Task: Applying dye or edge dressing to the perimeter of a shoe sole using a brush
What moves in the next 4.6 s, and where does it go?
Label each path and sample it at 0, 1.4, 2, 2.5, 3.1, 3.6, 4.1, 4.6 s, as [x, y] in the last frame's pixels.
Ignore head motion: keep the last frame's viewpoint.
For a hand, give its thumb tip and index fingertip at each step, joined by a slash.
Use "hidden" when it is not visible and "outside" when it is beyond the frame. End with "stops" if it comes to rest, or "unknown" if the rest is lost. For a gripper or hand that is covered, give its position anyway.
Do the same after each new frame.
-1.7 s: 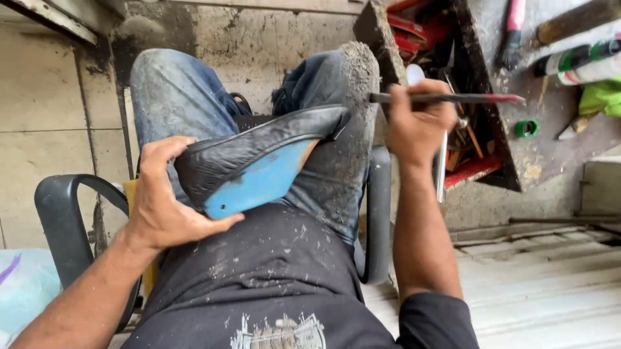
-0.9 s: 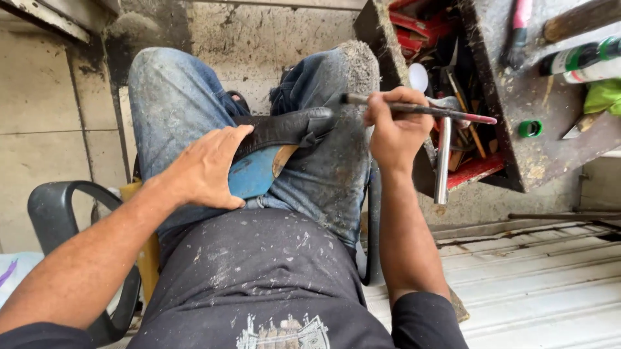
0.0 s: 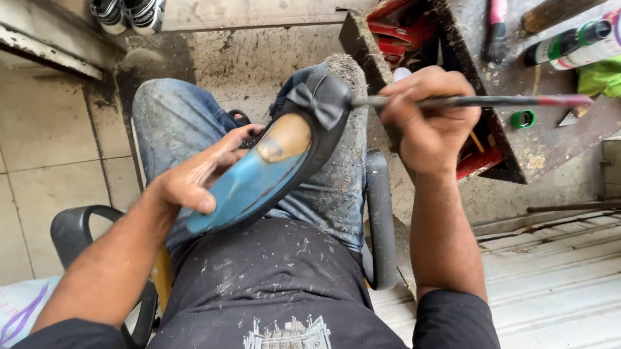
black bow shoe on blue last: [272, 163] [262, 105] [271, 142] [274, 171] [293, 182] [267, 185] [289, 189] [319, 156]
thin black brush with pink tip: [468, 101] [381, 184] [443, 108] [430, 158] [435, 107] [417, 182] [578, 192] outside
left hand: [203, 219]/[264, 132] [238, 95]/[265, 100] [211, 150]/[266, 135] [208, 220]/[270, 138] [276, 248]/[258, 154] [276, 235]/[210, 159] [320, 247]/[256, 116] [356, 214]/[279, 55]
right hand: [360, 129]/[376, 143] [312, 174]/[331, 179] [382, 102]/[381, 121] [368, 155]/[374, 174] [382, 95]/[392, 100] [337, 172]/[347, 181] [391, 177]/[406, 182] outside

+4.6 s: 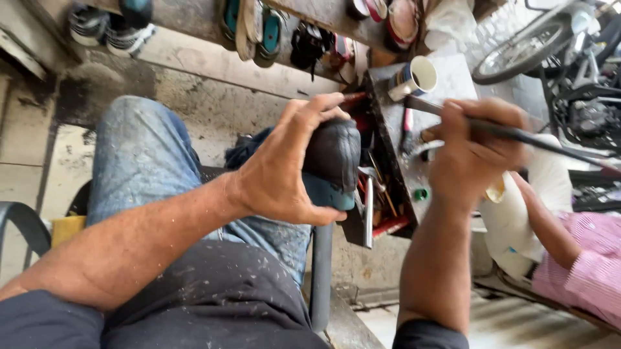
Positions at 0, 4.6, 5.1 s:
black bow shoe on blue last: [332, 160] hidden [264, 177]
thin black brush with pink tip: [514, 135] [473, 200] [464, 195]
right hand: [447, 101]/[464, 112] [453, 179]/[451, 181] [441, 191]/[442, 184]

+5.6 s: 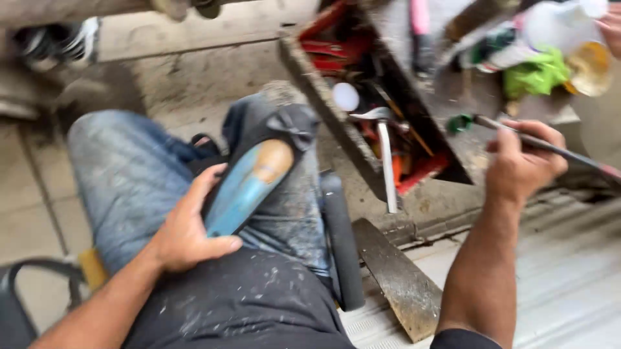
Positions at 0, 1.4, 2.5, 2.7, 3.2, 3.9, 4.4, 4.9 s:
black bow shoe on blue last: [257, 174] [245, 182] [239, 188] [239, 193] [239, 195] [237, 184] [237, 182] [242, 181]
thin black brush with pink tip: [545, 146] [360, 150] [368, 148] [374, 113] [362, 90] [341, 62] [368, 64] [370, 97]
left hand: [238, 246]/[225, 167] [270, 162]/[245, 109] [284, 137]/[292, 129] [284, 136]/[289, 121] [280, 143]/[283, 142] [275, 150]/[274, 149] [272, 147]/[272, 151] [271, 144]/[271, 148]
right hand: [512, 128]/[524, 126] [311, 139]/[322, 147] [313, 141]/[324, 146] [319, 119]/[334, 115] [305, 108]/[321, 102] [289, 103]/[300, 97] [318, 94]/[331, 90] [310, 128]/[323, 121]

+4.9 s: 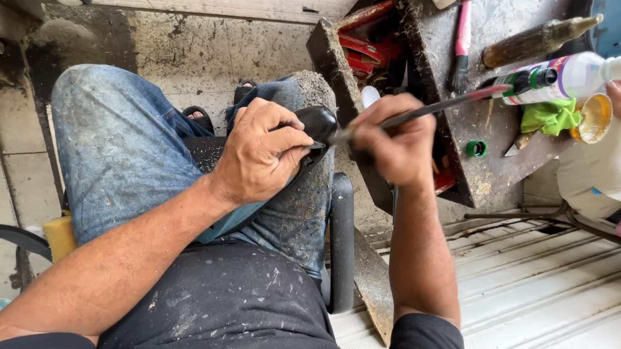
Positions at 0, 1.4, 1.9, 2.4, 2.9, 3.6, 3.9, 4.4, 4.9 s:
black bow shoe on blue last: [270, 176] [265, 177] [272, 206] [282, 193] [279, 182] [273, 177] [277, 178] [276, 173] [275, 168]
thin black brush with pink tip: [419, 112] [404, 118] [405, 128] [409, 149] [358, 210] [386, 210] [401, 201] [433, 183] [426, 161]
left hand: [309, 143]/[306, 146] [262, 213]/[247, 142] [259, 244]/[259, 170] [259, 244]/[265, 161] [280, 233]/[261, 160] [268, 224]/[254, 149] [265, 222]/[255, 149] [267, 221]/[254, 148] [252, 216]/[253, 147]
right hand: [347, 131]/[364, 126] [336, 116]/[356, 115] [344, 135]/[365, 131] [347, 147]/[366, 150] [330, 168]/[328, 178] [329, 185]/[337, 197] [351, 158]/[361, 171] [363, 158]/[373, 170] [371, 142]/[387, 152]

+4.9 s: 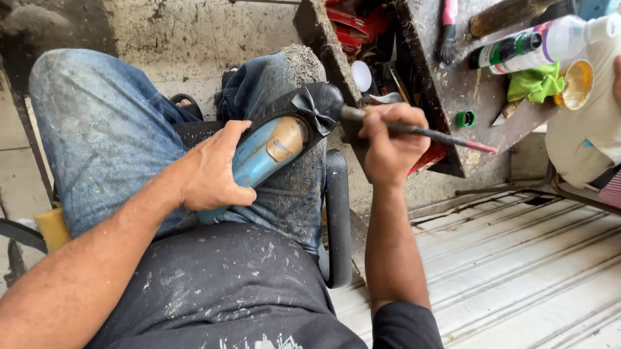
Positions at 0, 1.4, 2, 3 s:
black bow shoe on blue last: [272, 147] [281, 164] [281, 160] [276, 162]
thin black brush with pink tip: [419, 131] [428, 91] [427, 96] [383, 117]
left hand: [252, 195]/[249, 128] [262, 214]/[254, 135] stops
right hand: [366, 116]/[381, 125] [347, 98]/[356, 103] [354, 108]/[367, 112] [329, 113]/[336, 120]

